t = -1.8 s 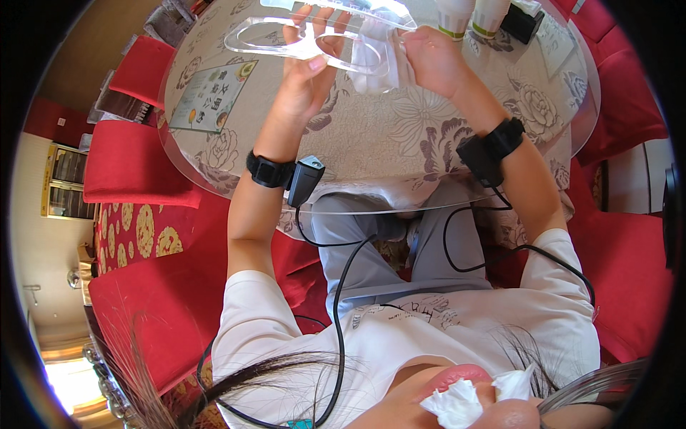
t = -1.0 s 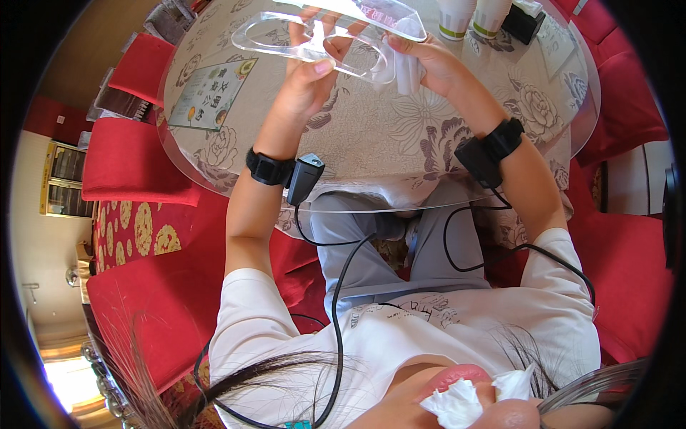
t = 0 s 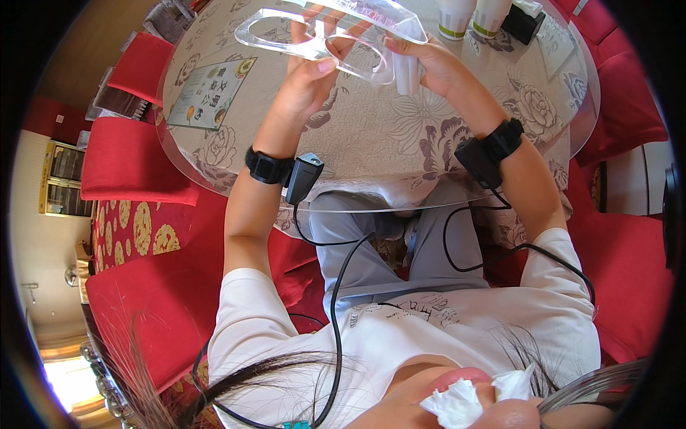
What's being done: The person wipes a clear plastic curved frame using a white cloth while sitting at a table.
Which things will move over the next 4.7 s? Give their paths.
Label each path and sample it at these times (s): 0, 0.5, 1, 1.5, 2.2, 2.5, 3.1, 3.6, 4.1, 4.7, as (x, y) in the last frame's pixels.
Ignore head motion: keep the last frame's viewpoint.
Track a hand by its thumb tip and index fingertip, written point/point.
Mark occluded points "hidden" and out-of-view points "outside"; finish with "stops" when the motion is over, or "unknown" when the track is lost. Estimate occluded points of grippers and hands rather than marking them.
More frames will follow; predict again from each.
clear plastic cup holder frame: (332, 29) (332, 29) (333, 30) (338, 31) (317, 26) (324, 25) (323, 22) (314, 18) (314, 20) (321, 21)
white cloth: (403, 70) (403, 70) (403, 71) (405, 70) (377, 57) (389, 57) (416, 59) (403, 44) (392, 41) (395, 46)
left hand: (334, 65)/(309, 1) (331, 64)/(313, 5) (329, 62)/(331, 7) (330, 59)/(331, 5) (292, 43)/(320, 8) (301, 44)/(324, 7) (275, 37)/(321, 12) (243, 29)/(321, 2) (269, 15)/outside (284, 31)/(344, 8)
right hand: (388, 41)/(378, 34) (384, 46)/(380, 36) (384, 46)/(381, 35) (385, 48)/(381, 35) (389, 33)/(371, 27) (394, 36)/(377, 25) (421, 32)/(400, 28) (423, 23)/(403, 20) (407, 22)/(398, 17) (411, 20)/(393, 14)

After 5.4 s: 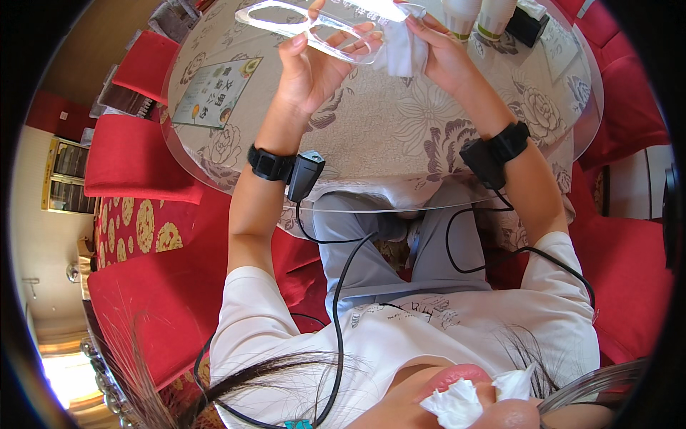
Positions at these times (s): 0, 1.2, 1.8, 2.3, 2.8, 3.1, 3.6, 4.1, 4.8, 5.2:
clear plastic cup holder frame: (330, 19) (335, 21) (335, 19) (339, 20) (334, 22) (336, 20) (304, 12) (311, 11) (329, 15) (345, 7)
white cloth: (402, 45) (409, 45) (402, 50) (399, 49) (407, 51) (410, 53) (414, 53) (418, 53) (416, 67) (414, 57)
left hand: (294, 29)/(345, 10) (320, 28)/(345, 1) (294, 19)/(337, 9) (289, 20)/(346, 16) (296, 23)/(341, 17) (298, 23)/(333, 12) (304, 33)/(303, 3) (351, 43)/outside (363, 63)/outside (347, 42)/outside
right hand: (410, 21)/(398, 12) (413, 20)/(399, 16) (412, 23)/(395, 23) (411, 21)/(389, 18) (403, 31)/(398, 26) (407, 28)/(403, 26) (419, 24)/(410, 28) (428, 15)/(409, 24) (414, 25)/(394, 28) (419, 22)/(408, 16)

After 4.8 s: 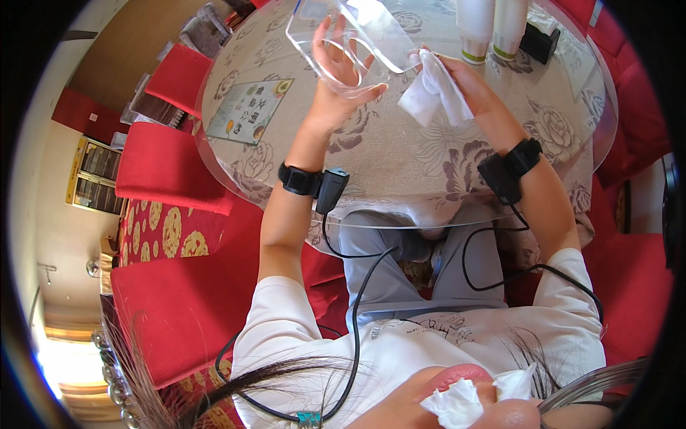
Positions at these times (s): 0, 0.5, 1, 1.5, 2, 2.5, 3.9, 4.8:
clear plastic cup holder frame: (352, 43) (366, 35) (375, 43) (394, 43) (398, 45) (395, 57) (398, 101) (346, 50)
white cloth: (434, 91) (433, 81) (433, 76) (437, 80) (439, 82) (439, 83) (434, 81) (447, 109)
left hand: (384, 89)/(332, 20) (369, 69)/(351, 27) (346, 55)/(337, 33) (374, 81)/(352, 34) (379, 95)/(355, 33) (369, 69)/(341, 18) (376, 69)/(377, 69) (296, 47)/(319, 52)
right hand: (430, 50)/(412, 54) (435, 47)/(425, 41) (440, 42)/(431, 35) (448, 34)/(432, 34) (445, 35)/(431, 31) (443, 40)/(427, 34) (423, 54)/(416, 47) (416, 56)/(411, 65)

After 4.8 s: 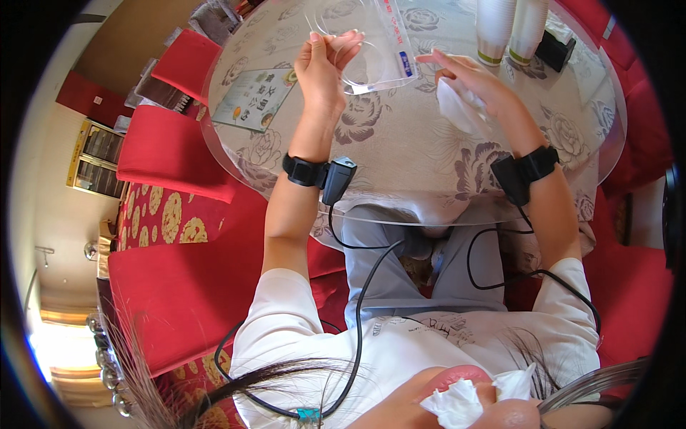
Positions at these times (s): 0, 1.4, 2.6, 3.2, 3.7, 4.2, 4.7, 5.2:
clear plastic cup holder frame: (364, 41) (372, 57) stops
white cloth: (461, 108) (456, 118) (454, 120) (455, 120) (454, 122) stops
left hand: (314, 34)/(336, 41) (332, 42)/(347, 14) (299, 32)/(364, 19) (311, 35)/(341, 13) (301, 34)/(355, 17) (305, 32)/(371, 30) (318, 32)/(354, 14) (317, 36)/(344, 12)
right hand: (434, 52)/(427, 62) (419, 97)/(423, 92) (420, 98)/(428, 93) (419, 96)/(426, 91) (418, 105)/(427, 95) (418, 106)/(428, 97) (418, 103)/(426, 99) (419, 108)/(432, 103)

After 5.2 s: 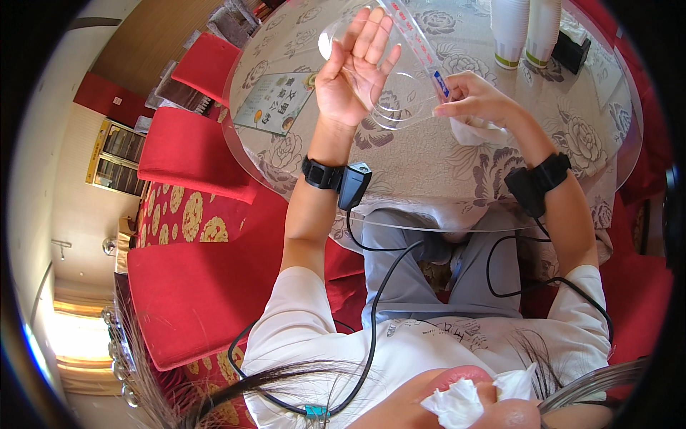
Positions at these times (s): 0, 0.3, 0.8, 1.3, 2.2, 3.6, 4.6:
left hand: (332, 43)/(359, 18) (328, 40)/(369, 21) (334, 38)/(380, 33) (339, 35)/(389, 30) (322, 35)/(322, 23) (357, 39)/(340, 46) (372, 60)/(357, 69)
right hand: (437, 113)/(450, 109) (435, 118)/(447, 111) (434, 121)/(456, 108) (436, 119)/(450, 111) (437, 111)/(453, 102) (432, 112)/(459, 98) (434, 118)/(462, 99)

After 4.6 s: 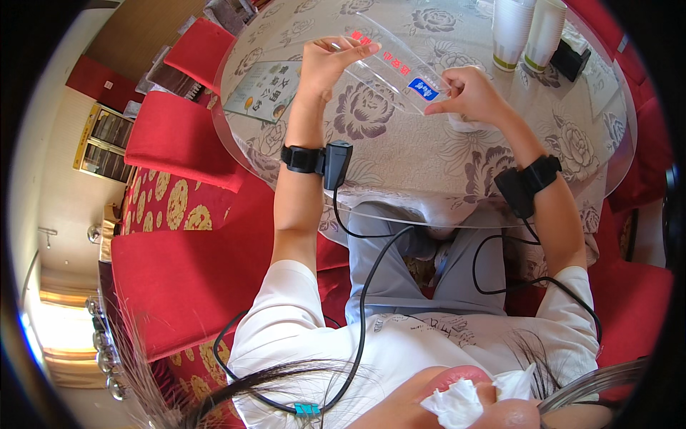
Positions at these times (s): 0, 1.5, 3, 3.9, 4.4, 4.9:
left hand: (372, 51)/(355, 59) (347, 22)/(355, 60) (350, 32)/(358, 45) (348, 31)/(357, 56) (349, 29)/(357, 56) (355, 32)/(353, 54)

